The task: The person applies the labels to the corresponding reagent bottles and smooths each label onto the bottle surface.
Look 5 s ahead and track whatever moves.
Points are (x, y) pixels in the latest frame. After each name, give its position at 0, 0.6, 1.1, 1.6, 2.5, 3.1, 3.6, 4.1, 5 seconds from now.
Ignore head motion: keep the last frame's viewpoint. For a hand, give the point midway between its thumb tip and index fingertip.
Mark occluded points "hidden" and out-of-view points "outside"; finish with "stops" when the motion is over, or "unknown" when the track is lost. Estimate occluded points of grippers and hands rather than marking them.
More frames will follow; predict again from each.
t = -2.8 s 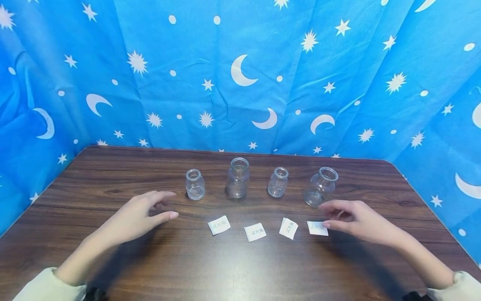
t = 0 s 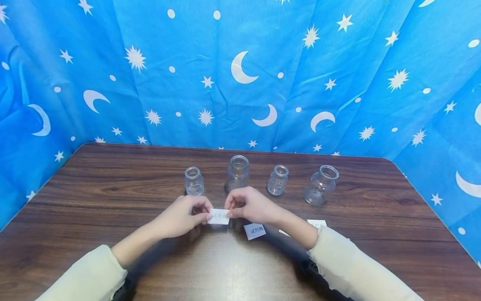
white handwritten label: (219, 217) (217, 208) (218, 210) (224, 211) (240, 210) (240, 208) (230, 204) (221, 203) (217, 200)
left hand: (214, 216) (216, 211) (219, 211) (219, 212) (210, 218) (207, 211) (225, 204) (224, 203) (214, 199)
right hand: (230, 214) (226, 212) (223, 214) (230, 213) (249, 211) (249, 210) (238, 206) (229, 205) (227, 200)

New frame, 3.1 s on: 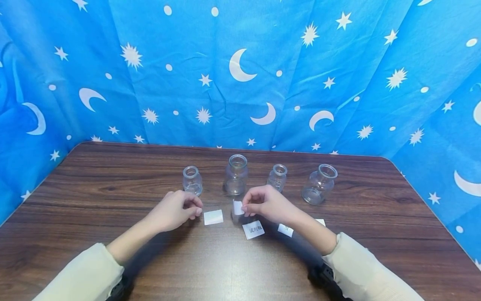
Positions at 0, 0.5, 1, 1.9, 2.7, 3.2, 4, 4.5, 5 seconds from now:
white handwritten label: (238, 207) (228, 203) (219, 202) (215, 200) (196, 198) (193, 195) (191, 193) stops
left hand: (205, 210) (223, 204) (222, 202) (212, 199) (194, 198) (190, 194) (185, 187) (186, 187) (188, 184)
right hand: (247, 209) (237, 206) (227, 204) (225, 200) (208, 198) (204, 193) (202, 191) (201, 185) (200, 185)

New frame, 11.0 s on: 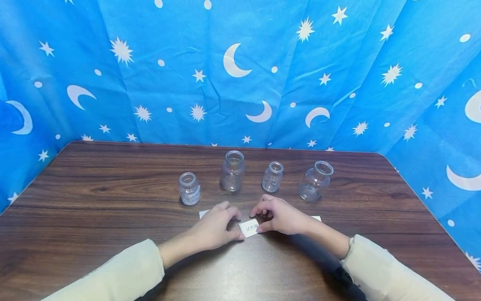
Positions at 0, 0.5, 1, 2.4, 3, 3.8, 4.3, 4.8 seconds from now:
white handwritten label: (250, 227) (250, 226) (251, 227) (251, 227) (250, 222) (245, 209) (245, 214) (250, 215)
left hand: (246, 229) (247, 228) (249, 228) (246, 224) (247, 221) (238, 208) (247, 211) (250, 214)
right hand: (258, 224) (257, 225) (258, 225) (259, 225) (261, 219) (264, 208) (253, 214) (255, 215)

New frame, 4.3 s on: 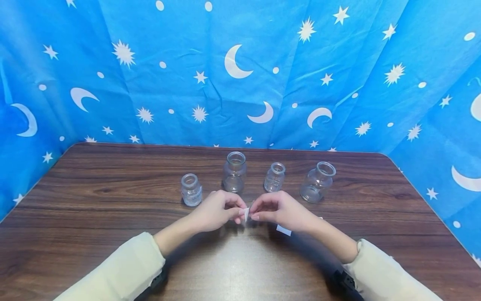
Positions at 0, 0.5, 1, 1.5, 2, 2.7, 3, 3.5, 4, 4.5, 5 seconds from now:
white handwritten label: (247, 215) (251, 217) (265, 214) (269, 215) (268, 211) (251, 202) (250, 198) (251, 199) (243, 191) (240, 190) (237, 188)
left hand: (249, 213) (252, 215) (244, 214) (240, 218) (243, 208) (255, 203) (252, 203) (250, 202) (242, 191) (236, 191) (233, 188)
right hand: (254, 216) (257, 216) (276, 215) (278, 216) (277, 212) (259, 203) (258, 201) (260, 199) (251, 194) (249, 192) (248, 190)

